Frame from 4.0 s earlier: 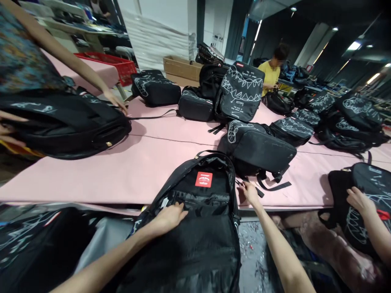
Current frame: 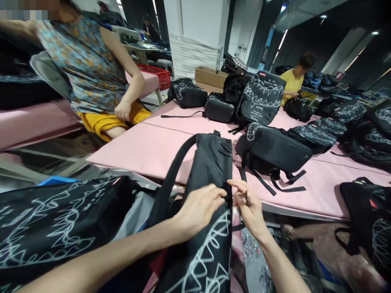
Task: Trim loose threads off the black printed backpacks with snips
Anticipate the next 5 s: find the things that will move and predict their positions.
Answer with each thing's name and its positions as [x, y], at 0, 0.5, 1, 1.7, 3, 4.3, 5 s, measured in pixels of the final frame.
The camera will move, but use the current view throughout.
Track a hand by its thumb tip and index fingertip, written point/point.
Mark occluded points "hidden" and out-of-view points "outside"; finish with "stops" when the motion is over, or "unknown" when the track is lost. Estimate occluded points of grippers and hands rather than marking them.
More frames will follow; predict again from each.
black backpack with white scribble print: [202, 213] [209, 227] [207, 227] [215, 221] [210, 208] [203, 200] [206, 215]
small black thread snips: [243, 195] [231, 220] [232, 219] [239, 236] hidden [247, 221] [221, 217]
left hand: [221, 191]/[224, 192] [218, 198]/[232, 169] [221, 197]/[234, 169] [212, 242]/[213, 222] [191, 237]/[199, 235] unknown
right hand: [238, 194]/[229, 186] [229, 222]/[225, 224] [222, 223]/[225, 223] [226, 241]/[229, 240] [219, 242]/[214, 241] [235, 209]/[227, 193] [228, 214]/[210, 205]

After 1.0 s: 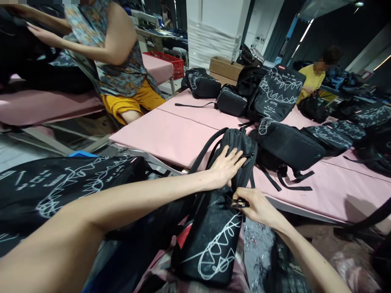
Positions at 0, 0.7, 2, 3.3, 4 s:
black backpack with white scribble print: [217, 208] [225, 202] [220, 191] [216, 183] [216, 197]
small black thread snips: [241, 203] [247, 217] hidden [256, 205] [230, 200]
left hand: [230, 184]/[244, 159] [222, 220]/[223, 203] [203, 213]/[210, 213] unknown
right hand: [232, 205]/[234, 205] [235, 220]/[237, 220] [228, 221]/[223, 220] [245, 194]/[238, 178] [237, 198]/[220, 188]

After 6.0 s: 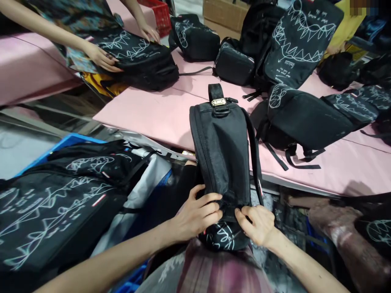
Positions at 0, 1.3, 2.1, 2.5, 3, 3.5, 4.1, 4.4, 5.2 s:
black backpack with white scribble print: [221, 173] [221, 175] [222, 178] [220, 179] [219, 179] [222, 176] [226, 175] [237, 168] [236, 164]
small black thread snips: hidden hidden hidden hidden hidden hidden [253, 229] [261, 237] [248, 237]
left hand: [218, 214]/[222, 216] [218, 202]/[219, 207] [220, 201]/[221, 212] [219, 200]/[219, 211] [217, 199]/[218, 209] [192, 198]/[184, 207] [222, 235]/[225, 231] [233, 233]/[236, 230] [231, 222]/[238, 220]
right hand: [242, 218]/[235, 213] [242, 217]/[234, 213] [239, 211]/[238, 206] [235, 210]/[234, 211] [233, 208]/[233, 209] [239, 205]/[238, 204] [251, 228]/[244, 214] [259, 228]/[254, 227] [249, 216]/[250, 223]

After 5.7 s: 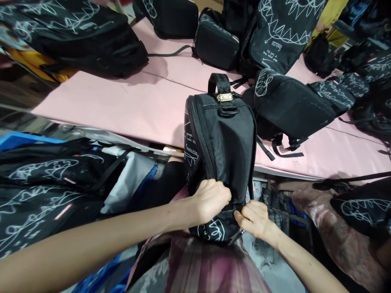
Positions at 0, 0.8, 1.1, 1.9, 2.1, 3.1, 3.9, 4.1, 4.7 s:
black backpack with white scribble print: [220, 164] [220, 168] [222, 167] [222, 169] [222, 169] [221, 169] [220, 174] [218, 181] [227, 164]
small black thread snips: [241, 232] hidden hidden [245, 223] [257, 206] hidden [231, 225] [227, 200] [269, 258]
left hand: [224, 199]/[218, 209] [230, 201]/[225, 206] [231, 202]/[225, 205] [230, 202]/[227, 205] [227, 202]/[226, 206] [218, 209]/[225, 213] [210, 124]/[196, 98] [243, 118]/[218, 79] unknown
right hand: [236, 210]/[241, 223] [241, 213]/[245, 225] [240, 214]/[244, 225] [245, 219]/[242, 214] [254, 213]/[255, 202] [244, 209]/[248, 213] [234, 217]/[229, 208] [238, 199]/[229, 194] [267, 256]/[245, 239]

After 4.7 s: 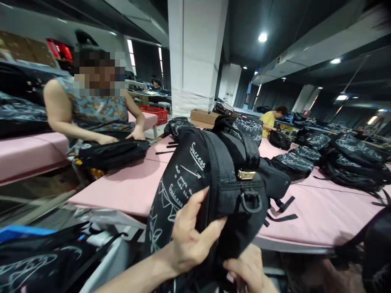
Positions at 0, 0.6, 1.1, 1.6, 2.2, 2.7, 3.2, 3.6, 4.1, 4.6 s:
black backpack with white scribble print: [208, 203] [201, 195] [205, 202] [201, 205] [195, 204] [186, 198] [183, 183] [184, 180] [183, 186] [185, 185]
small black thread snips: [240, 283] [253, 177] [273, 165] [263, 161] [257, 157] [255, 158] [236, 167] [231, 165] [232, 157] [232, 156]
left hand: [220, 215]/[216, 190] [208, 198]/[206, 185] [190, 194]/[202, 180] [187, 184]/[200, 169] [178, 184]/[186, 178] [162, 169]/[172, 175] [207, 177]/[212, 164] [212, 175]/[204, 163] [187, 133]/[190, 134] [216, 150]/[215, 151]
right hand: [237, 276]/[225, 273] [241, 175]/[240, 178] [261, 161]/[261, 162] [252, 159]/[252, 161] [245, 157]/[246, 158] [242, 157]/[243, 160] [228, 163]/[229, 169] [224, 160]/[224, 164] [223, 155]/[223, 148] [224, 155]/[223, 151]

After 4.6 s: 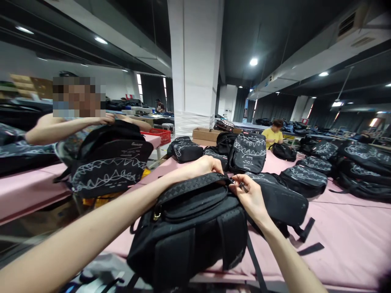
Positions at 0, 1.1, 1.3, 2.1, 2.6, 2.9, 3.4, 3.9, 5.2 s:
black backpack with white scribble print: [188, 230] [187, 227] [187, 227] [185, 239] [181, 242] [184, 244] [186, 235] [191, 230] [184, 253]
small black thread snips: [240, 186] hidden hidden [225, 193] [238, 219] [218, 183] hidden hidden [252, 234]
left hand: [222, 180]/[220, 181] [220, 173]/[215, 180] [214, 168]/[217, 170] [216, 243]/[208, 215] [219, 240]/[205, 196] [221, 258]/[211, 203] [213, 254]/[203, 225] [200, 217]/[200, 192] [170, 249]/[164, 227]
right hand: [231, 185]/[229, 181] [224, 181]/[221, 179] [228, 176]/[226, 176] [213, 195]/[212, 177] [222, 214]/[220, 205] [208, 184]/[190, 182] [190, 172]/[197, 178] [209, 157]/[209, 164] [240, 234]/[254, 247]

